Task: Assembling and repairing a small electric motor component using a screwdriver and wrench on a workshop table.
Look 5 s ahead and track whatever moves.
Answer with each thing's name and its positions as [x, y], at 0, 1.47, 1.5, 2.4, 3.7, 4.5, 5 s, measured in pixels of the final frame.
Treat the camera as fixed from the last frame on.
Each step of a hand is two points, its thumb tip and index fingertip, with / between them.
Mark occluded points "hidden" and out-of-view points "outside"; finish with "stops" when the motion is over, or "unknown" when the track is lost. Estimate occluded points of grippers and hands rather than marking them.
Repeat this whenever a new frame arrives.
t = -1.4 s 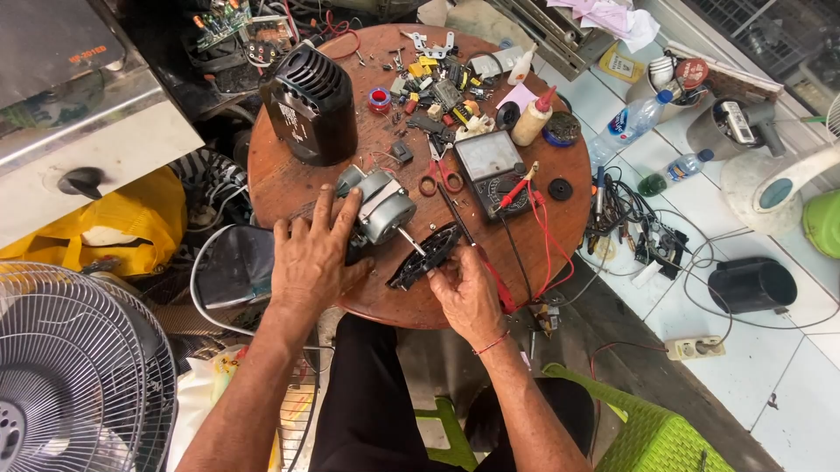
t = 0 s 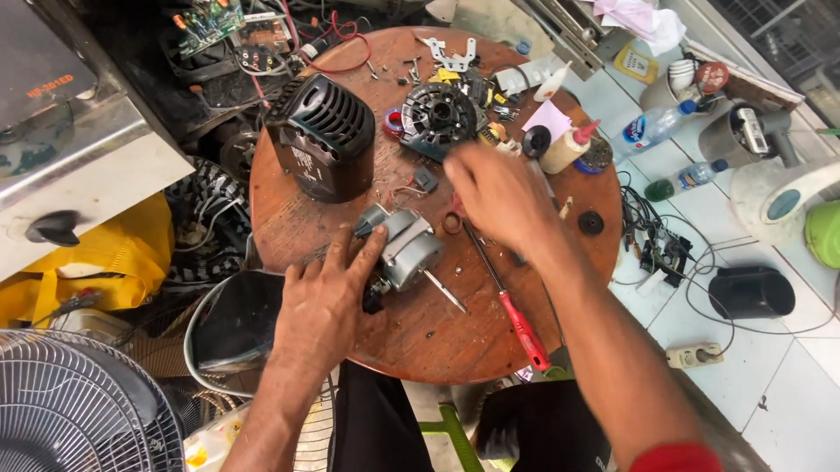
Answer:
grey metal fan motor: [404, 249] [411, 258] [411, 258] [410, 271] [398, 269] [415, 271] [427, 261]
red-handled screwdriver: [508, 304] [508, 304] [508, 304] [508, 304] [508, 304] [508, 287] [611, 311]
dark teal fan neck bracket: [249, 321] [247, 337] [246, 338] [303, 373] [300, 372] [327, 386] [357, 377]
left hand: [382, 322]/[381, 228] [392, 324]/[376, 231] [392, 324]/[375, 231] [398, 448]/[383, 416] [373, 363]/[344, 298] [337, 440]/[259, 362] [382, 412]/[291, 358]
right hand: [446, 170]/[455, 185] [461, 302]/[467, 305] [461, 301]/[467, 304] [468, 321]/[481, 332] [460, 305]/[471, 307] [527, 331]/[538, 309] [688, 394]/[777, 375]

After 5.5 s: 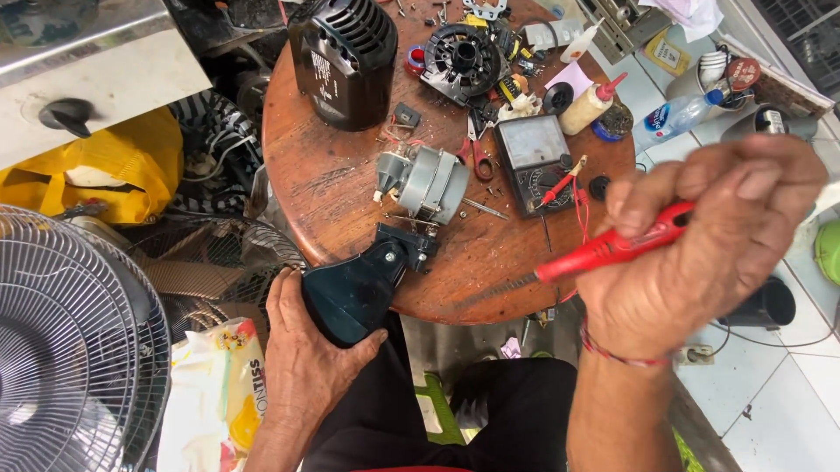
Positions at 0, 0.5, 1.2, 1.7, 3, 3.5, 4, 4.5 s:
grey metal fan motor: [432, 185] [431, 183] [433, 182] [435, 188] [446, 194] stops
red-handled screwdriver: [551, 270] [471, 210] [478, 209] [466, 204] [480, 214] [489, 232] [491, 243] [482, 259]
right hand: [751, 182]/[738, 158] [571, 111]/[562, 125] [573, 114]/[565, 126] [517, 141]/[507, 140] [595, 164]/[544, 184] [541, 203]/[503, 228] [485, 261]/[543, 226] [486, 261]/[518, 235]

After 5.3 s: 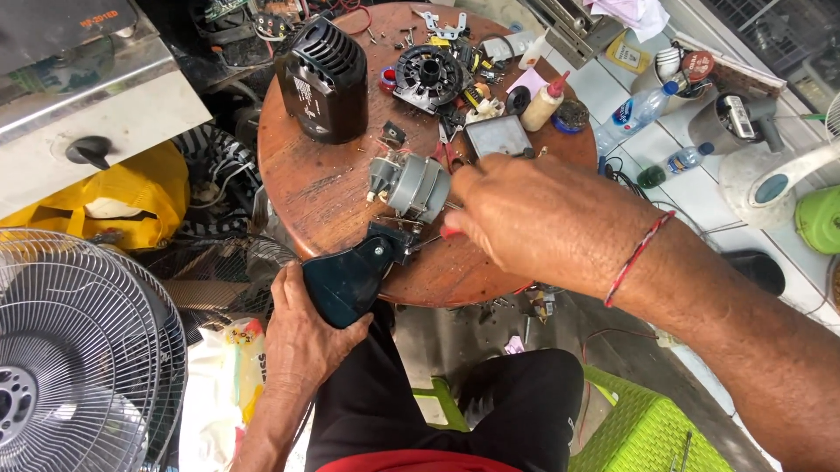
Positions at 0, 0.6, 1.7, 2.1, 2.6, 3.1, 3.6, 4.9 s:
red-handled screwdriver: [448, 231] [426, 225] [431, 226] [435, 224] [443, 213] [433, 234] hidden [541, 282]
left hand: [371, 321]/[295, 263] [371, 319]/[294, 263] [370, 321]/[293, 264] [371, 320]/[291, 264] [371, 320]/[294, 263] [370, 322]/[294, 265] [369, 322]/[292, 264] [397, 375]/[377, 359]
right hand: [446, 226]/[482, 211] [449, 230]/[438, 229] [454, 245]/[445, 216] [444, 259]/[467, 223] [437, 231]/[477, 206] [448, 259]/[450, 234] [430, 231]/[435, 214] [592, 307]/[607, 303]

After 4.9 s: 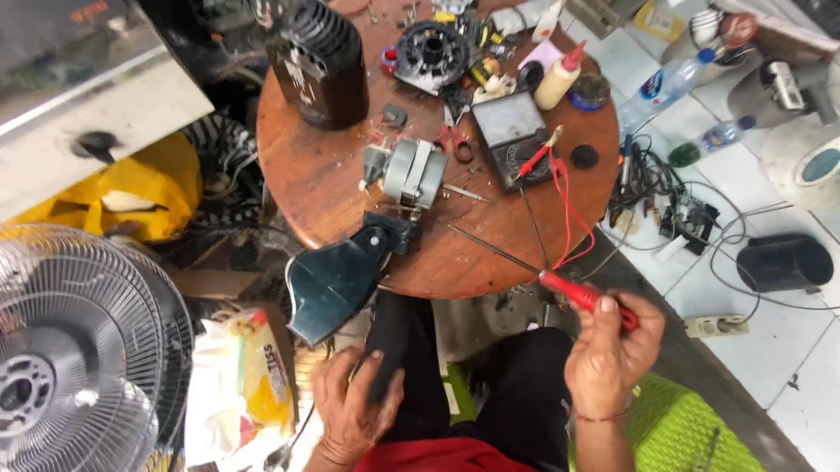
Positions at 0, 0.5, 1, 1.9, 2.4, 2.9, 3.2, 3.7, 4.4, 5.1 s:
red-handled screwdriver: [547, 279] [559, 300] [554, 227] [503, 212] stops
dark teal fan neck bracket: [339, 278] [339, 278] [339, 278] [339, 278] [351, 266] [337, 230] [335, 239] [342, 238] [335, 250] [336, 268]
left hand: [400, 371]/[378, 355] [407, 333]/[401, 313] [421, 332]/[395, 289] [406, 360]/[414, 330] [368, 307]/[337, 237] [340, 282]/[323, 204] [339, 290]/[321, 214] [364, 278]/[326, 207] [354, 288]/[325, 230] [356, 309]/[324, 253]
right hand: [608, 304]/[625, 300] [602, 333]/[607, 334] [524, 253]/[537, 254] [403, 278]/[398, 263] [392, 269]/[399, 261] [363, 262]/[377, 247] [421, 256]/[422, 249] [421, 220]/[403, 153] [423, 210]/[397, 150] [429, 204]/[402, 140]

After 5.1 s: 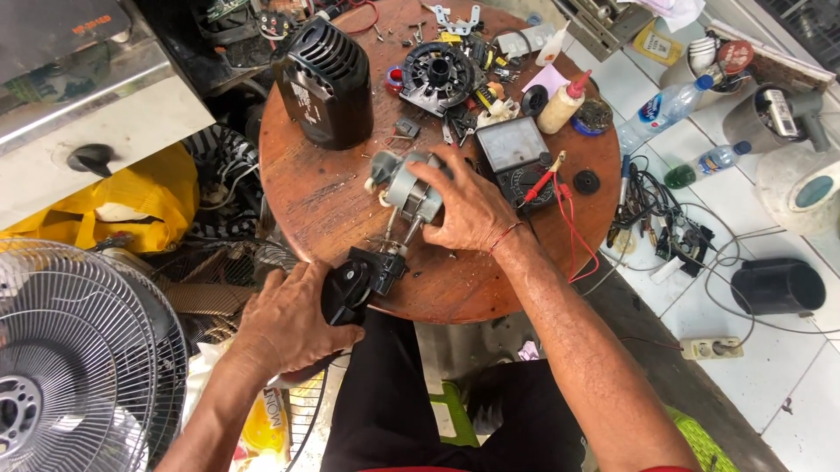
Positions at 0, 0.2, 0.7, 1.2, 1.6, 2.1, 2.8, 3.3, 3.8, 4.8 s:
grey metal fan motor: [413, 187] [419, 184] [413, 187] [448, 232] [441, 271] [440, 268] [403, 251] [368, 260] [373, 269] [393, 234]
dark teal fan neck bracket: [337, 294] [322, 294] [292, 259] [297, 180] [290, 175] [288, 165] stops
left hand: [357, 336]/[325, 275] [325, 342]/[302, 283] [287, 294]/[289, 237] [289, 211]/[329, 174] [298, 226]/[331, 169] [300, 256]/[293, 219] [410, 280]/[395, 248] [391, 276]/[355, 235] [400, 303]/[367, 258] [419, 269]/[380, 222]
right hand: [432, 227]/[407, 164] [437, 220]/[418, 152] [409, 229]/[416, 156] [447, 259]/[451, 229] [457, 296]/[431, 280] [457, 287]/[431, 270] [390, 318]/[415, 276] [430, 342]/[417, 306] [445, 285]/[454, 262] [487, 395]/[481, 377]

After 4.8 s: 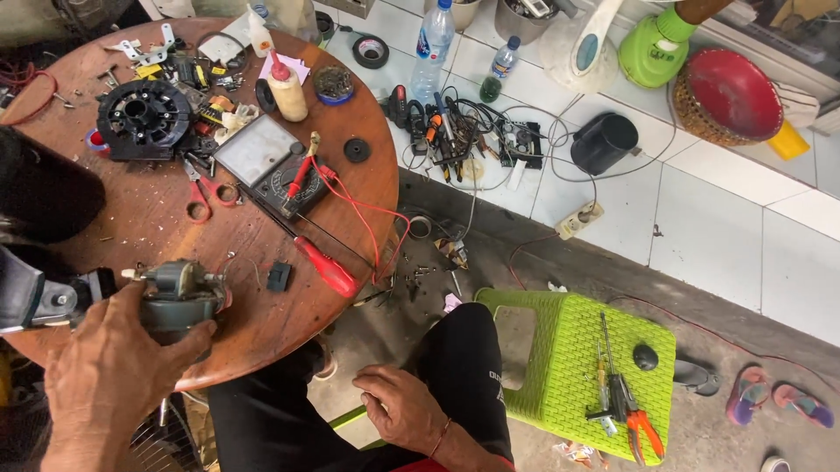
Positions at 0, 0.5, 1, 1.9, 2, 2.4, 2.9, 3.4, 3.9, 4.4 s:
grey metal fan motor: [177, 304] [198, 308] [194, 307] [193, 319] [186, 324] [186, 314] [200, 314] [161, 324] stops
dark teal fan neck bracket: [26, 291] [26, 291] [26, 291] [26, 291] [26, 291] [26, 291] [26, 291] outside [27, 259] [63, 213]
black vented motor housing: [42, 186] [42, 186] [42, 186] [42, 186] [42, 186] [42, 186] [42, 186] [42, 186] [42, 186] outside
left hand: [211, 328]/[146, 303] [227, 337]/[164, 287] [235, 338]/[161, 279] [227, 360]/[169, 292] [232, 361]/[166, 289] [226, 335]/[158, 293] [220, 365]/[187, 303] outside [58, 263]/outside [105, 232]/[21, 225]
right hand: [365, 396]/[354, 382] [416, 381]/[405, 370] [475, 386]/[464, 375] [316, 290]/[318, 258] [315, 280]/[320, 247] [317, 278]/[318, 251] [319, 277]/[318, 251] [313, 283]/[315, 252] stops

